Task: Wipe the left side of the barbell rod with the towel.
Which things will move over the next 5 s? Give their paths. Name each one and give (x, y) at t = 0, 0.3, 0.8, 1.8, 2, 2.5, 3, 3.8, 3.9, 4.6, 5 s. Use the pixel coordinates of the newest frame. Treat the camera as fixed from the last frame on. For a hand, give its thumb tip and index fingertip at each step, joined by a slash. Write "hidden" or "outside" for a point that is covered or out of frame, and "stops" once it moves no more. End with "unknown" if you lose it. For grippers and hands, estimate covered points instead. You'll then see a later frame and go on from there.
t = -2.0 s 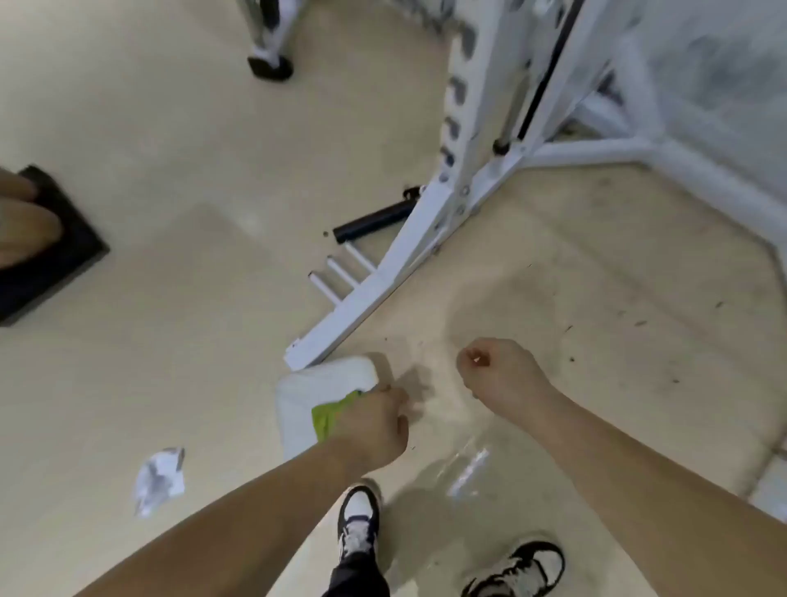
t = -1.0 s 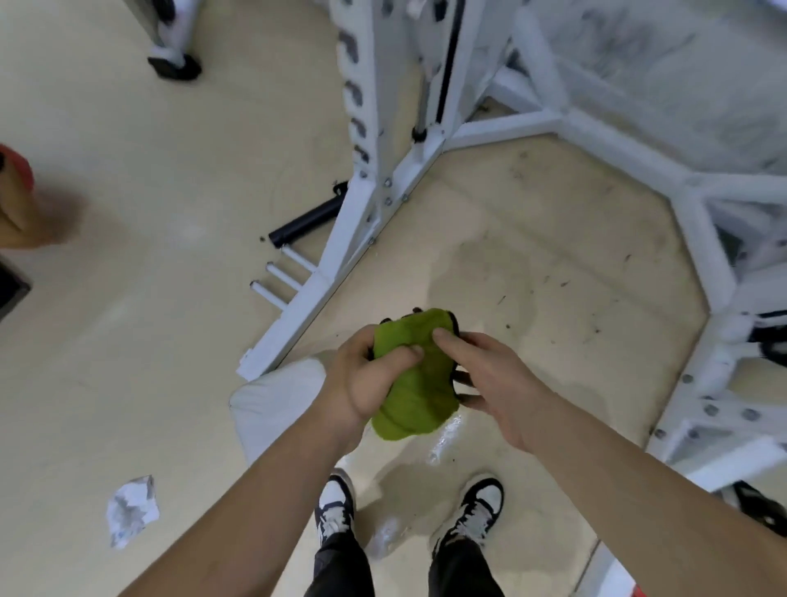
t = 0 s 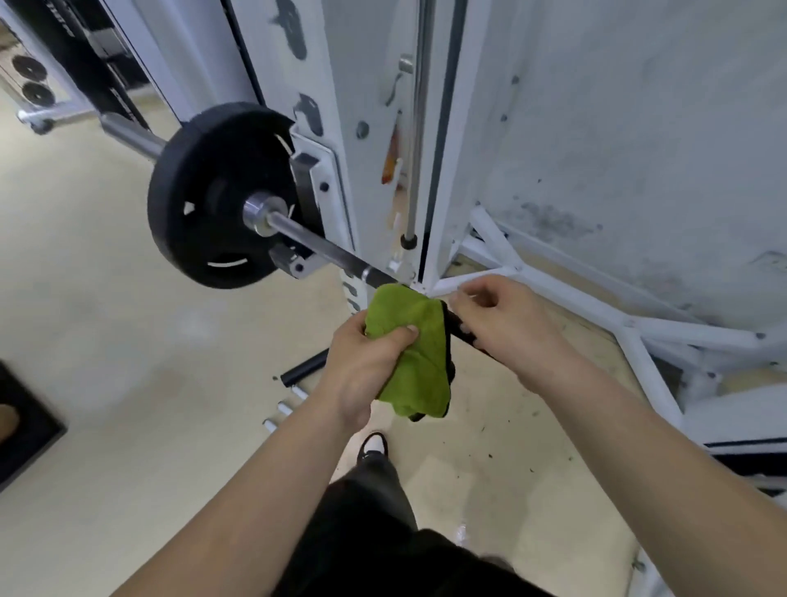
green towel with black trim: (412, 351) (328, 274) (294, 227) (294, 223) (308, 238) (317, 218) (283, 218) (341, 226) (356, 224) (355, 244) (348, 227)
left hand: (415, 329)/(404, 316) (318, 249)/(296, 239) (298, 254)/(290, 220) (271, 252)/(276, 234) (280, 268)/(293, 255) (284, 250)/(292, 223) (260, 237)/(261, 221) (315, 246)/(320, 218) (345, 258)/(352, 230) (329, 262)/(352, 238) (325, 246)/(342, 219)
right hand: (454, 291)/(456, 292) (358, 197)/(388, 182) (304, 121)/(390, 93) (307, 125)/(376, 100) (311, 147)/(359, 140) (341, 211)/(361, 211) (364, 279)/(376, 281) (370, 294)/(389, 283) (376, 293)/(392, 290) (377, 294)/(396, 294) (387, 299)/(409, 275)

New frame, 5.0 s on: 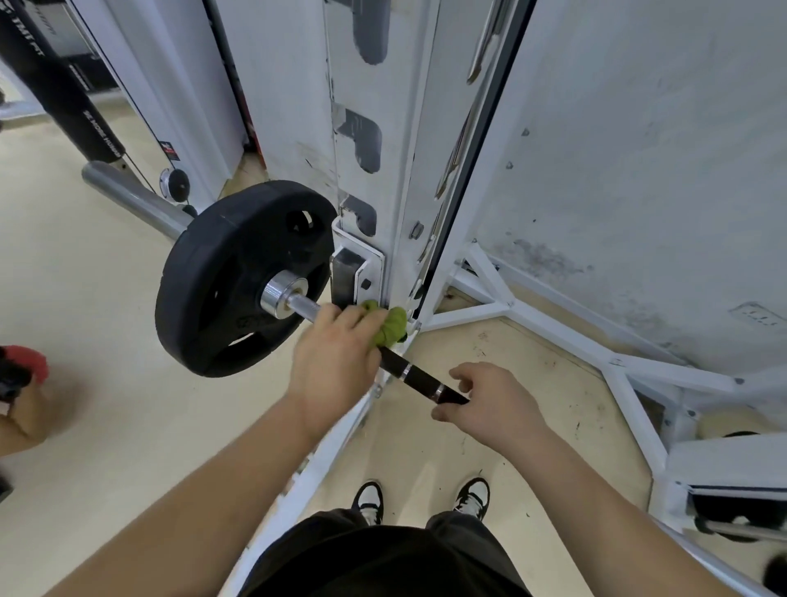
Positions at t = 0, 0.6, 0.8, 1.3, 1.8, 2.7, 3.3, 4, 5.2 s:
green towel with black trim: (387, 324) (469, 391) (438, 355) (444, 387) (378, 418) (390, 403) (445, 446) (470, 381) (465, 372)
left hand: (362, 346)/(381, 314) (443, 406)/(471, 385) (415, 379)/(429, 347) (449, 435)/(447, 395) (363, 400)/(366, 398) (388, 391)/(388, 376) (439, 447)/(446, 416) (471, 407)/(458, 403) (493, 393)/(462, 372)
right hand: (432, 406)/(449, 370) (491, 427)/(502, 430) (490, 425)/(500, 427) (493, 430)/(507, 438) (457, 409)/(466, 408) (459, 409)/(466, 411) (456, 410)/(462, 411) (523, 446)/(526, 452) (539, 455)/(542, 431)

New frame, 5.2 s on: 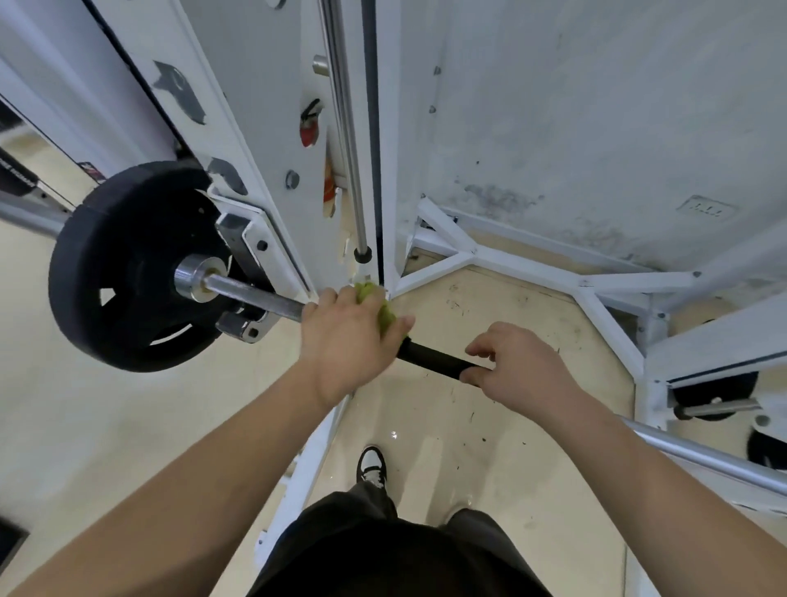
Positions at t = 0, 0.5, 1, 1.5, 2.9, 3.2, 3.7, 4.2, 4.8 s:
green towel with black trim: (378, 308) (437, 327) (437, 324) (467, 347) (381, 314) (397, 340) (500, 382) (506, 381) (505, 369)
left hand: (405, 320)/(379, 309) (395, 324)/(397, 314) (409, 343)/(403, 309) (461, 363)/(439, 341) (399, 356)/(382, 306) (375, 366)/(387, 309) (482, 381)/(496, 356) (505, 383)/(503, 364) (495, 391)/(484, 375)
right hand: (461, 368)/(465, 347) (520, 392)/(522, 392) (527, 396)/(520, 395) (529, 395)/(523, 394) (463, 372)/(468, 371) (461, 371)/(466, 369) (516, 401)/(529, 398) (536, 401)/(539, 401) (530, 396)/(539, 403)

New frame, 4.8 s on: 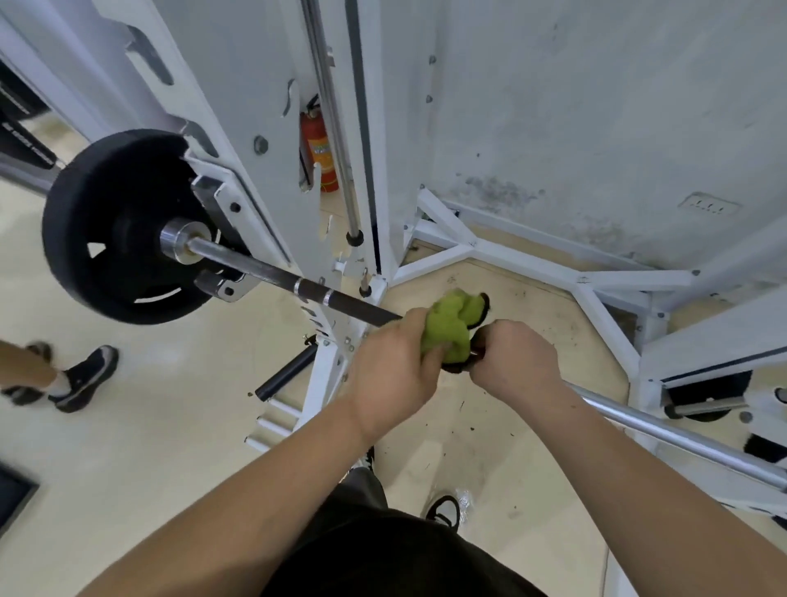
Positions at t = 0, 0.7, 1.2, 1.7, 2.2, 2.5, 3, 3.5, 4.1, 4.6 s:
green towel with black trim: (450, 326) (353, 340) (354, 332) (384, 349) (453, 310) (569, 367) (550, 369) (512, 355) (614, 400) (725, 441)
left hand: (438, 345)/(431, 332) (355, 328)/(364, 324) (356, 340)/(352, 322) (390, 348)/(389, 336) (463, 314)/(437, 313) (552, 384)/(540, 363) (546, 417)/(543, 382) (506, 399)/(511, 375) (610, 447)/(610, 413) (720, 478)/(704, 444)
right hand: (480, 359)/(487, 365) (443, 341)/(447, 346) (443, 342)/(442, 344) (500, 362)/(493, 348) (573, 398)/(569, 381) (572, 401)/(584, 399) (576, 401)/(592, 403) (579, 397)/(580, 397) (688, 440)/(681, 428) (782, 486)/outside

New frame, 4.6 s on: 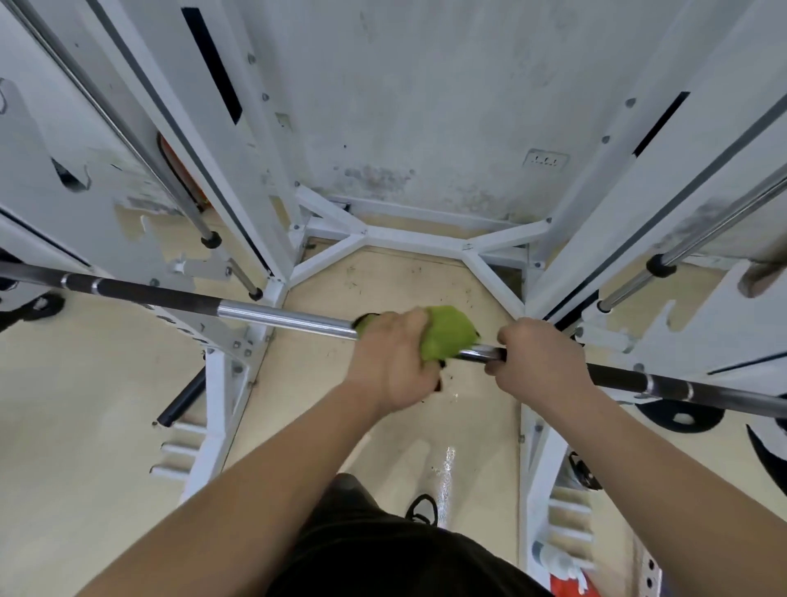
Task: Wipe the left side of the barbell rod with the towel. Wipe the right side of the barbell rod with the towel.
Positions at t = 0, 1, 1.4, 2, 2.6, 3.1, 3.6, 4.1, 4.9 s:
green towel with black trim: (434, 332) (491, 344) (371, 325) (355, 417) (318, 359) (354, 372) (218, 279) (249, 292) (472, 350)
left hand: (431, 364)/(421, 340) (471, 389)/(476, 361) (363, 361)/(360, 340) (345, 397)/(343, 393) (308, 353)/(325, 345) (335, 360)/(352, 353) (246, 304)/(233, 308) (284, 314)/(274, 317) (472, 342)/(457, 360)
right hand: (491, 361)/(508, 361) (537, 366)/(531, 369) (508, 365)/(519, 366) (430, 330)/(431, 315) (357, 323)/(366, 338) (394, 328)/(383, 318) (371, 317)/(363, 310) (403, 316)/(397, 308) (499, 363)/(519, 364)

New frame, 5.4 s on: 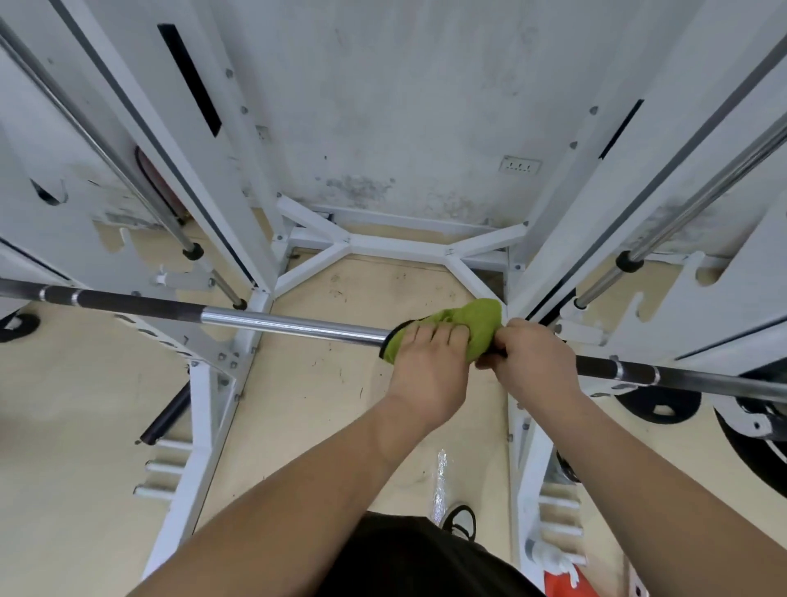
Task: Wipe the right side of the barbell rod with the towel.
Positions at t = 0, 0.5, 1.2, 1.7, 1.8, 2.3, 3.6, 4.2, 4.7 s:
green towel with black trim: (455, 327) (321, 399) (319, 348) (275, 341) (215, 326) (404, 360) (521, 343) (557, 343) (589, 347)
left hand: (451, 369)/(452, 352) (298, 382)/(310, 378) (317, 327)/(328, 327) (253, 313)/(252, 323) (208, 303)/(211, 313) (388, 340)/(404, 341) (529, 368)/(516, 341) (538, 357)/(546, 341) (539, 366)/(556, 342)
right hand: (490, 359)/(494, 361) (401, 322)/(398, 317) (416, 318)/(413, 308) (356, 315)/(355, 299) (347, 312)/(346, 297) (474, 368)/(456, 331) (624, 376)/(614, 373) (625, 373)/(623, 365) (624, 377)/(622, 363)

